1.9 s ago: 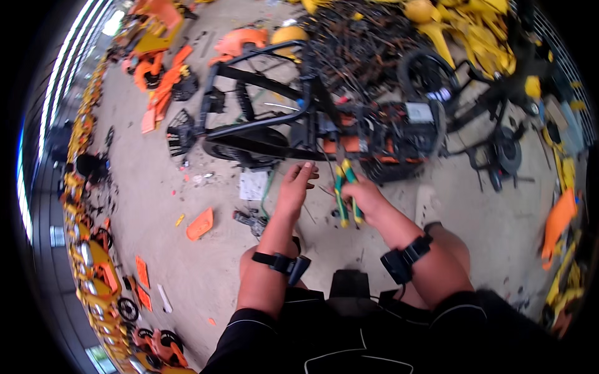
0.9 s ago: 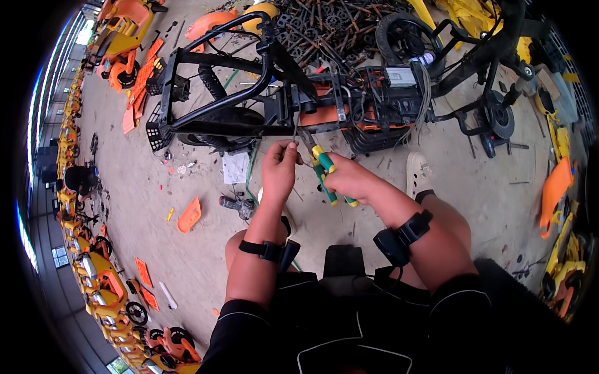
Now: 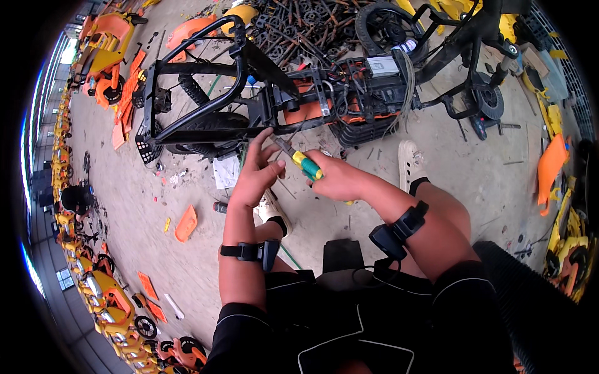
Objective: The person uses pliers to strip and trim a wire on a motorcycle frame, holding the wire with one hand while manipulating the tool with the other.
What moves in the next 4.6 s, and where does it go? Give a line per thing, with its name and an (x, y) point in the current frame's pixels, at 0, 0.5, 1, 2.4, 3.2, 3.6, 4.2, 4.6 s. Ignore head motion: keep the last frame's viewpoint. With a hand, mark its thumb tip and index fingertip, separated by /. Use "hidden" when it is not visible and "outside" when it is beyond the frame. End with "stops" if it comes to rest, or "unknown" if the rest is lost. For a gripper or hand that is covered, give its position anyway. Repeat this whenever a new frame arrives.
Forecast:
green and yellow pliers: (305, 164) (297, 178) (298, 177) (307, 163) (309, 157) (306, 152) (310, 118) (295, 145)
thin dark wire: (278, 159) (282, 162) (278, 162) (266, 168) (270, 164) (278, 153) (274, 156) (256, 160)
left hand: (283, 161)/(273, 134) (275, 169)/(287, 147) (278, 161)/(289, 150) (235, 145)/(280, 138) (276, 163)/(283, 136) (281, 150)/(284, 142) (274, 146)/(277, 145) (251, 144)/(255, 148)
right hand: (316, 185)/(305, 159) (307, 197)/(293, 176) (296, 193)/(300, 192) (307, 177)/(310, 172) (315, 173)/(313, 159) (314, 166)/(317, 151) (316, 131)/(321, 117) (309, 158)/(304, 140)

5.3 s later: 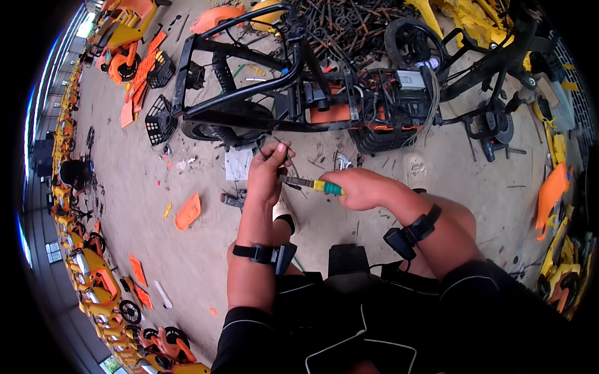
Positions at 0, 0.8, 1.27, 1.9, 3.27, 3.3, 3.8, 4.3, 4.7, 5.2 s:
green and yellow pliers: (323, 187) (337, 155) (334, 156) (332, 161) (333, 158) (332, 158) (342, 150) (338, 156) stops
thin dark wire: (285, 154) (306, 150) (308, 149) (307, 149) (304, 152) (304, 152) (301, 157) (299, 153) (300, 152) (307, 153)
left hand: (282, 143)/(287, 143) (311, 143)/(311, 144) (316, 147)/(315, 151) (315, 150)/(314, 157) (312, 151)/(311, 155) (312, 150)/(311, 155) (309, 156)/(308, 160) (304, 152)/(307, 152) (305, 151)/(308, 147) (312, 150)/(314, 152)
right hand: (343, 196)/(325, 185) (341, 176)/(332, 161) (338, 178)/(330, 161) (336, 182)/(328, 164) (331, 175)/(332, 162) (331, 174)/(333, 162) (343, 163)/(343, 152) (340, 173)/(331, 163) (338, 177)/(334, 166) (338, 179)/(335, 169)

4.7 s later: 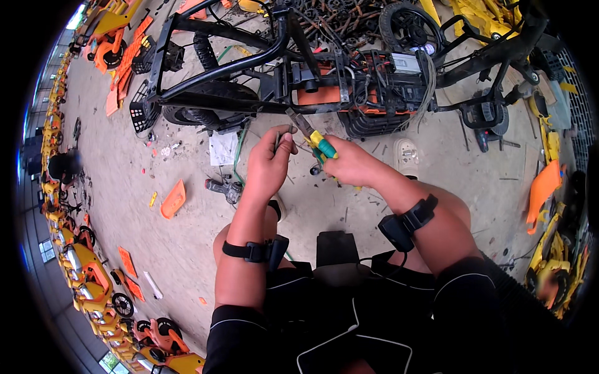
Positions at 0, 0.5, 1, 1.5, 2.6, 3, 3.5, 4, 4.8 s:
green and yellow pliers: (320, 144) (321, 144) (317, 148) (318, 148) (319, 147) (320, 153) (322, 148) (330, 144) (335, 122)
thin dark wire: (285, 137) (292, 138) (293, 141) (290, 138) (291, 139) (291, 148) (290, 141) (300, 136) (294, 131)
left hand: (290, 136)/(293, 131) (297, 135)/(300, 137) (298, 136)/(296, 143) (297, 136)/(294, 136) (297, 139)/(293, 134) (294, 153)/(291, 143) (297, 144)/(293, 140) (305, 142)/(300, 138) (299, 136)/(294, 137)
right hand: (326, 164)/(321, 152) (325, 166)/(322, 155) (318, 170)/(312, 158) (319, 169)/(311, 151) (325, 169)/(320, 151) (329, 170)/(320, 151) (332, 163)/(328, 148) (340, 160)/(330, 150) (342, 140)/(337, 135)

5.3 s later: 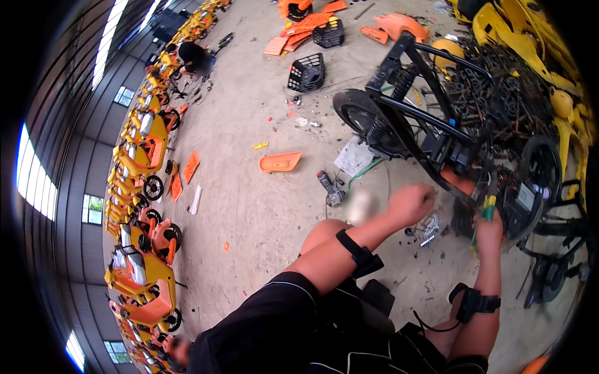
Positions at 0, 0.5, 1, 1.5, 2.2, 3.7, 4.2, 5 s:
green and yellow pliers: (489, 206) (447, 217) (441, 214) (441, 215) (445, 209) (440, 214) stops
right hand: (480, 217)/(480, 207) (444, 235)/(443, 218) (439, 233)/(439, 217) (439, 234)/(443, 216) (446, 225)/(449, 215) (435, 233)/(436, 213) (435, 233)/(436, 215) (433, 229)/(437, 210)

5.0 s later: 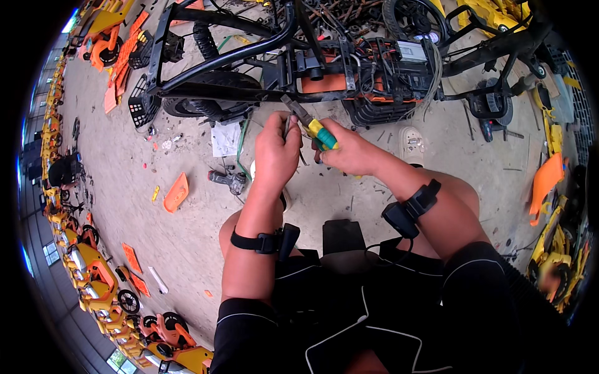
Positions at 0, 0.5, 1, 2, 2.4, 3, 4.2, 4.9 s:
green and yellow pliers: (320, 132) (323, 129) (336, 129) (335, 141) (337, 141) (337, 140) (335, 137) (339, 128)
left hand: (296, 120)/(294, 125) (290, 122)/(290, 126) (294, 127)/(297, 133) (302, 131)/(306, 130) (305, 129)/(309, 131) (306, 132)/(307, 131) (301, 124)/(305, 125) (305, 122)/(308, 124)
right hand: (322, 154)/(313, 132) (326, 144)/(323, 122) (341, 146)/(333, 122) (343, 167)/(322, 144) (348, 167)/(327, 145) (346, 158)/(332, 135) (341, 159)/(326, 142) (355, 146)/(345, 124)

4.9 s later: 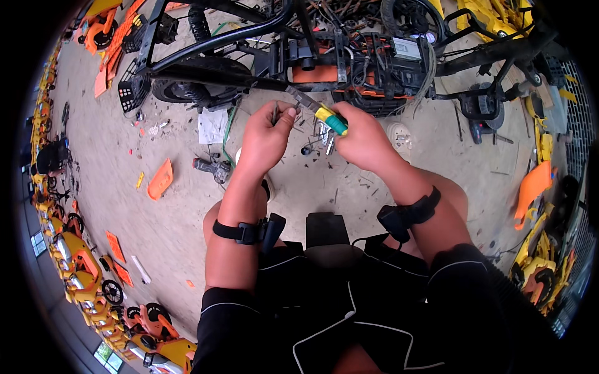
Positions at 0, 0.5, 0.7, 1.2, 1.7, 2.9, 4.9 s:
green and yellow pliers: (328, 118) (385, 88) (396, 82) (323, 122) (324, 120) (324, 124) (328, 116)
thin dark wire: (283, 112) (261, 121) (253, 109) (274, 109) (286, 104) (285, 116) (284, 107)
left hand: (294, 110)/(297, 113) (270, 115)/(275, 117) (261, 104)/(266, 105) (285, 106)/(283, 99) (294, 103)/(291, 95) (291, 112)/(285, 104) (292, 103)/(292, 97)
right hand: (344, 137)/(335, 115) (371, 102)/(368, 93) (386, 99)/(380, 83) (328, 149)/(309, 123) (326, 142)/(315, 121) (328, 142)/(322, 121) (330, 139)/(315, 116)

